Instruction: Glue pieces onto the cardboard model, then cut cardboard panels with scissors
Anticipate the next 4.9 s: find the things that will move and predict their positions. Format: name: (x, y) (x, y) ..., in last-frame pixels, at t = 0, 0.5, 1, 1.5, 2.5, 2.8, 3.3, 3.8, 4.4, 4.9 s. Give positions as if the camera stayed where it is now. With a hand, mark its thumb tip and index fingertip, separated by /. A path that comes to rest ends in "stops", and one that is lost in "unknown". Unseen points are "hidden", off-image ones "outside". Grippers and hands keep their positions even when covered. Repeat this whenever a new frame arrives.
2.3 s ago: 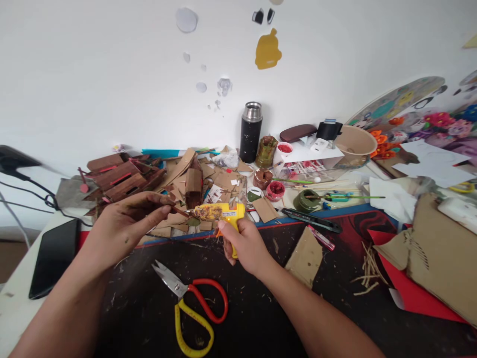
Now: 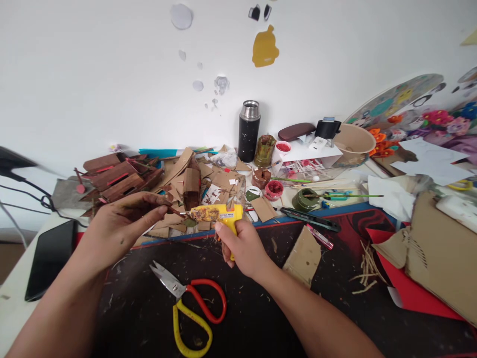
yellow hot glue gun: (224, 217) (223, 217) (224, 216) (195, 244) outside outside (75, 347) stops
small brown stick with green cardboard tip: (175, 210) (174, 211) (149, 198) (92, 190) (60, 230) (146, 236) (183, 226) (193, 216) (197, 213) (202, 213)
left hand: (171, 209)/(168, 207) (167, 207)/(166, 206) (133, 193)/(127, 190) (54, 188)/(48, 182) outside (114, 215)/(124, 214) (174, 213)/(176, 214) (181, 206)/(181, 206) (186, 208)/(185, 206) (190, 209)/(189, 209)
right hand: (211, 223)/(224, 245) (211, 223)/(220, 242) (213, 221)/(221, 241) (185, 255)/(198, 270) outside outside/(83, 353) (195, 238)/(197, 245) (200, 230)/(208, 214) (202, 224)/(207, 213) (206, 221)/(210, 211)

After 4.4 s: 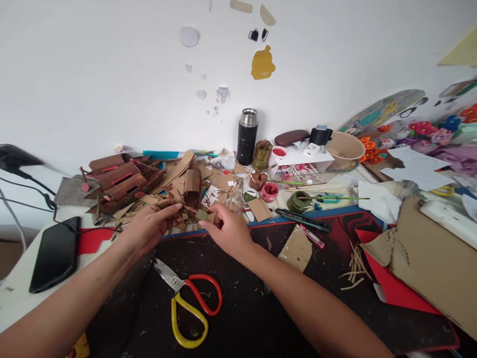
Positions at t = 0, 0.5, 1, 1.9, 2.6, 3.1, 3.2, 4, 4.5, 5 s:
left hand: (187, 206)/(186, 204) (190, 207)/(189, 208) (189, 192)/(185, 181) (187, 213)/(194, 177) (191, 209)/(195, 179) stops

